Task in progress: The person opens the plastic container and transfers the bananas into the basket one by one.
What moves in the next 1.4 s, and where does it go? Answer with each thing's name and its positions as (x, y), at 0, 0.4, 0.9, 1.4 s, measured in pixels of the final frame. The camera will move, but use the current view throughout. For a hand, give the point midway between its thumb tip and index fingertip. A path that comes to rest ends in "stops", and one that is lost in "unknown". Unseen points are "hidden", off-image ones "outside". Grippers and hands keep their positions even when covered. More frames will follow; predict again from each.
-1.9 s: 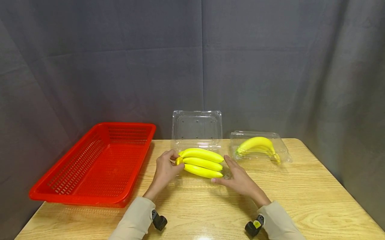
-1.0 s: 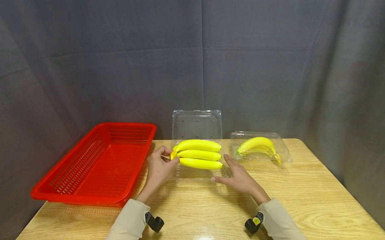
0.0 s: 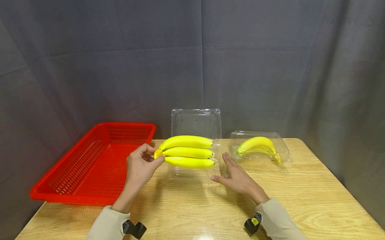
bunch of yellow bananas: (186, 152) (176, 151) (166, 152) (157, 149)
left hand: (163, 153) (153, 153) (144, 155) (135, 153)

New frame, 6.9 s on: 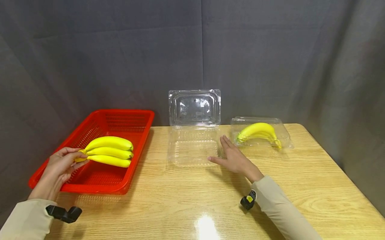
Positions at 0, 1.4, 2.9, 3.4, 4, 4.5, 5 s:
bunch of yellow bananas: (108, 151) (109, 159) (108, 162) stops
left hand: (93, 149) (97, 153) (92, 162) (92, 162) (91, 158) (95, 149) (105, 140)
right hand: (215, 145) (215, 145) (213, 144) (212, 144) (214, 142) (214, 138) (218, 138)

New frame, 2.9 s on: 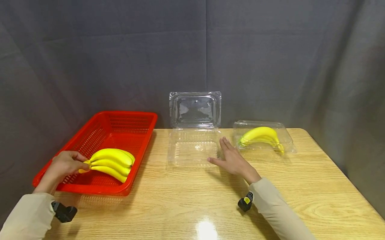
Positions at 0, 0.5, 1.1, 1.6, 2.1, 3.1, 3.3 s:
left hand: (95, 163) (95, 162) (94, 159) (99, 150) (108, 141) (149, 138) unknown
right hand: (215, 146) (214, 147) (216, 145) (216, 141) (220, 141) (232, 144) unknown

